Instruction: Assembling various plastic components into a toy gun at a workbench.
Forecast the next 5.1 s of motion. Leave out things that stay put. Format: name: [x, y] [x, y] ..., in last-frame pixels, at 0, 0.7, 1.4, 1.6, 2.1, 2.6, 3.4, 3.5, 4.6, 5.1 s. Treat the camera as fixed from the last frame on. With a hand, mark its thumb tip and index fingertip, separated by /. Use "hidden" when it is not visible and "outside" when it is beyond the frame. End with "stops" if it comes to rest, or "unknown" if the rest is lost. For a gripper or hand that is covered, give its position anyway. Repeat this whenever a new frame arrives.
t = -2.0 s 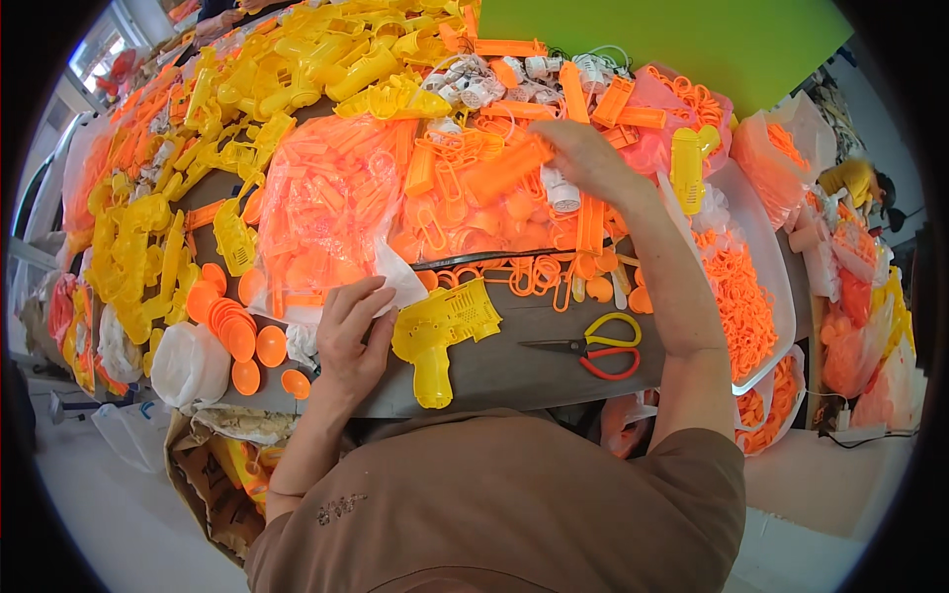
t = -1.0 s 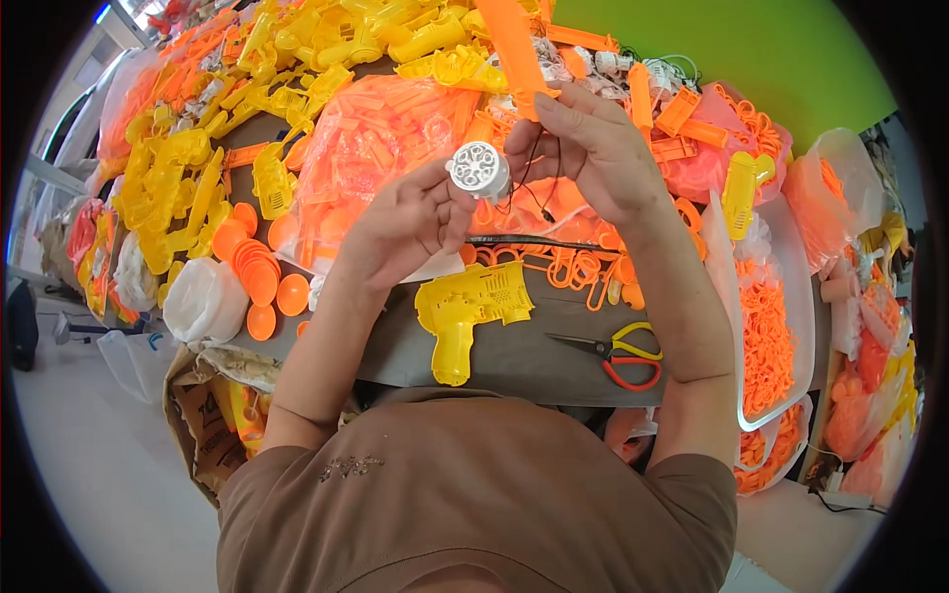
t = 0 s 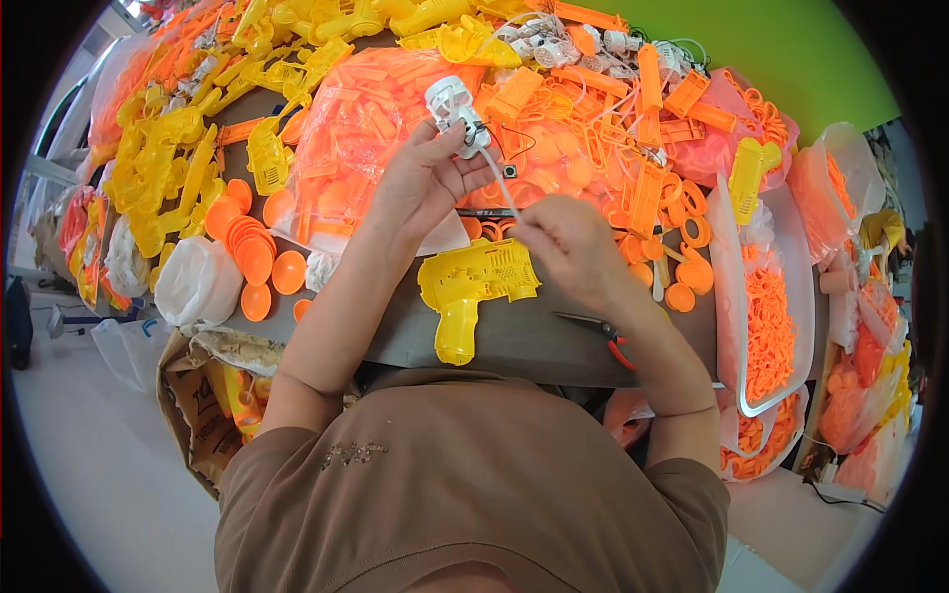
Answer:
white motor mechanism with clear tube: [457, 116] [482, 133] [488, 224] [490, 225] [499, 225] [508, 224] [520, 229] [523, 229] [540, 230] [542, 240]
orange rectangular battery compartment: [515, 93] [515, 93] [515, 93] [515, 93] [515, 93] [515, 93] [515, 93] [515, 93] [515, 93] [528, 162]
left hand: [453, 122]/[463, 117] [473, 151]/[476, 149] [482, 251]/[479, 229] [483, 254]/[478, 229] [488, 255]/[481, 230] [493, 256]/[487, 226] [504, 264]/[498, 231] [505, 266]/[499, 232] [536, 397]/[559, 378] [509, 185]/[546, 175]
right hand: [516, 240]/[523, 226] [499, 197]/[501, 207] [497, 281]/[506, 289] [495, 285]/[505, 291] [493, 288]/[504, 290] [496, 289]/[507, 285] [505, 311]/[506, 279] [505, 312]/[505, 280] [557, 229]/[553, 204] [568, 239]/[558, 210]

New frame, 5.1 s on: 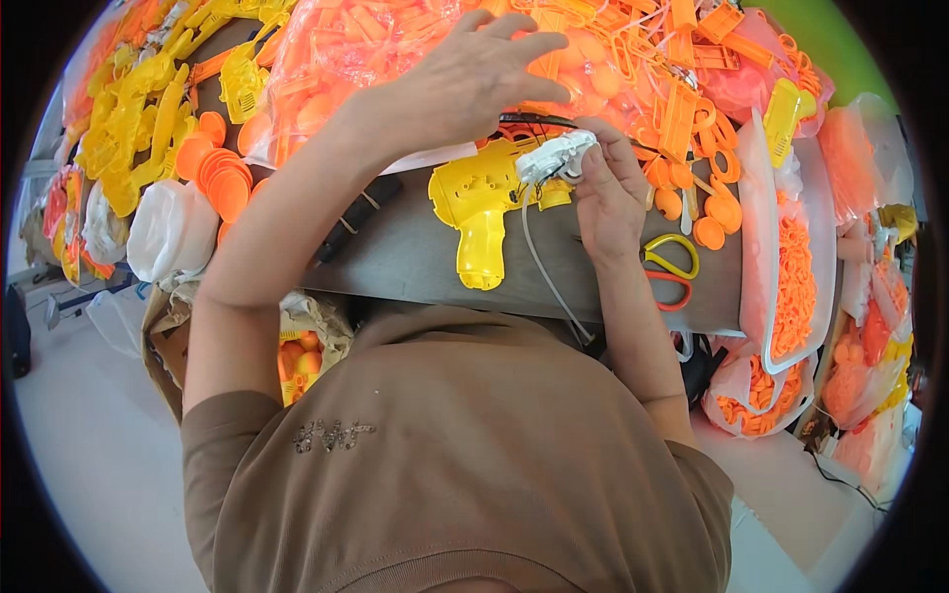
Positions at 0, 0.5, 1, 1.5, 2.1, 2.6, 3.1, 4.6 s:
white motor mechanism with clear tube: [555, 157] [562, 166] [535, 171] [509, 186] [503, 190] stops
orange rectangular battery compartment: [546, 59] [491, 126] [416, 245] [404, 259] [394, 278] [390, 272] [406, 264] [422, 280]
left hand: [523, 84]/[569, 74] [463, 132]/[498, 109] [429, 198]/[448, 185] [428, 233]/[427, 179] [416, 242]/[434, 213] [405, 240]/[415, 204] [419, 223]/[425, 193] [464, 199]/[455, 193]
right hand: [593, 151]/[580, 119] [604, 158]/[588, 128] [563, 168]/[562, 147] [528, 191]/[539, 164] [524, 193]/[528, 170] [517, 194]/[524, 170] [518, 198]/[526, 173] [490, 186]/[488, 162]

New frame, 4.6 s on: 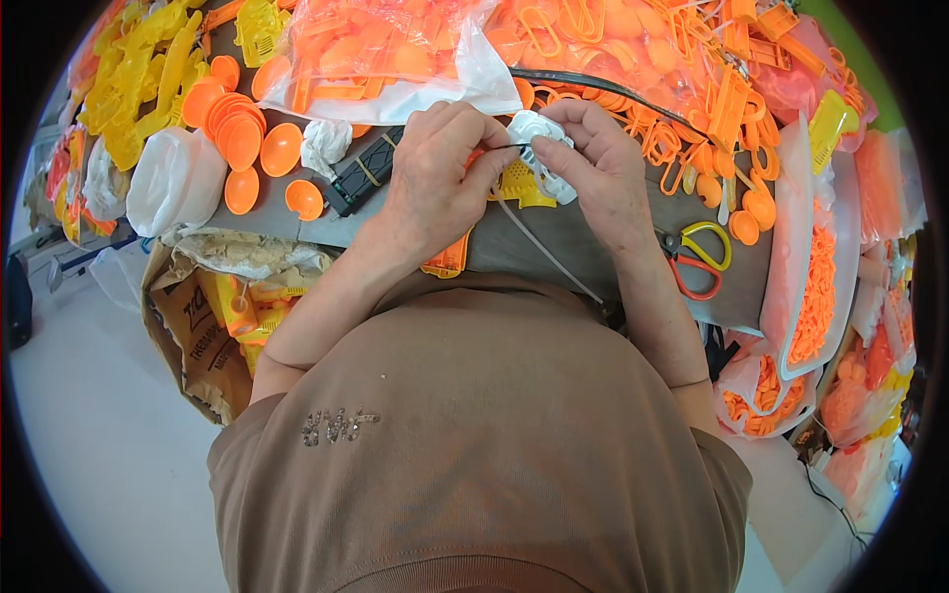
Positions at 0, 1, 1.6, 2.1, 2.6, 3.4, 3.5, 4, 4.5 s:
white motor mechanism with clear tube: [543, 153] [534, 149] [493, 133] [483, 106] [487, 101] [495, 107] [495, 113] [589, 156] [563, 135]
orange rectangular battery compartment: [451, 242] [449, 232] [451, 232] [454, 219] [456, 215] [453, 229] [448, 233] [482, 253] [487, 208]
yellow toy gun half shell: [513, 184] [513, 184] [519, 169] [511, 145] [508, 141] [509, 154] [505, 160] [577, 193] [531, 165]
left hand: [505, 158]/[497, 151] [494, 167]/[521, 116] [491, 164]/[473, 105] [482, 151]/[470, 91] [478, 148]/[473, 89] [485, 160]/[475, 96] [479, 163]/[475, 95] [545, 176]/[568, 134] [512, 165]/[523, 131]
right hand: [536, 146]/[535, 120] [571, 158]/[570, 101] [524, 205]/[518, 116] [512, 188]/[516, 80] [508, 175]/[518, 59] [491, 197]/[521, 72] [486, 200]/[523, 74] [569, 217]/[597, 117] [569, 239]/[599, 194]

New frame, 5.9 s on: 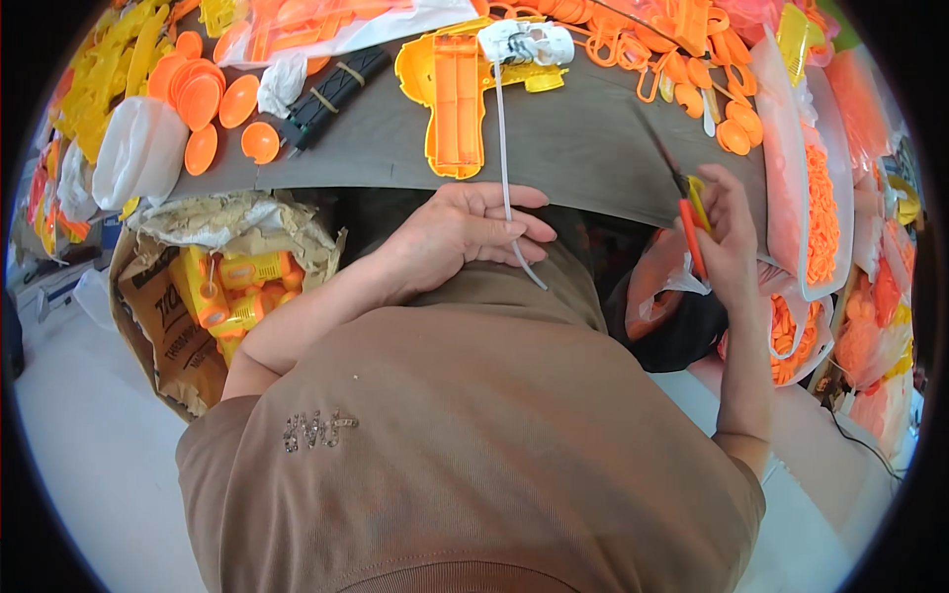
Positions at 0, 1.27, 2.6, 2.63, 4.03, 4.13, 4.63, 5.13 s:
scissors with red and yellow handles: [685, 193] [583, 265] [676, 139] stops
left hand: [522, 221]/[539, 203] [544, 230]/[554, 225] [514, 196]/[545, 159] [520, 199]/[553, 163] [555, 131]/[562, 114] [548, 129]/[554, 112] [519, 65]/[523, 67] [497, 60]/[502, 62]
right hand: [681, 228]/[693, 168] [577, 310]/[567, 258] [535, 207]/[548, 185] [539, 204]/[552, 185] [794, 105]/[802, 104] [806, 95]/[810, 99] [592, 92]/[579, 62] [554, 71]/[528, 50]

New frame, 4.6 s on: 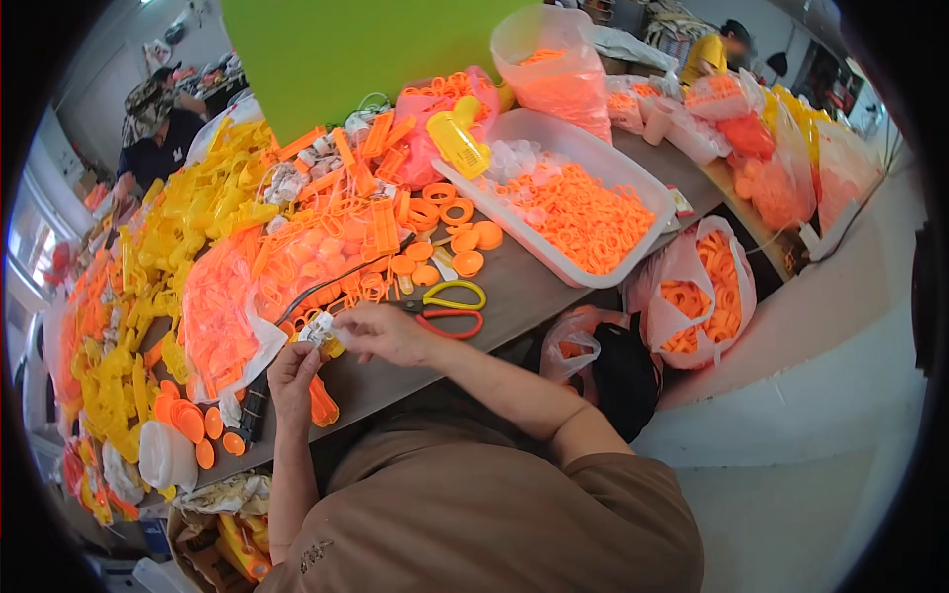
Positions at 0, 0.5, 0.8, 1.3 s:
right hand: [345, 343]/[336, 329] [323, 348]/[312, 343] [332, 334]/[320, 337] [336, 332]/[317, 329]

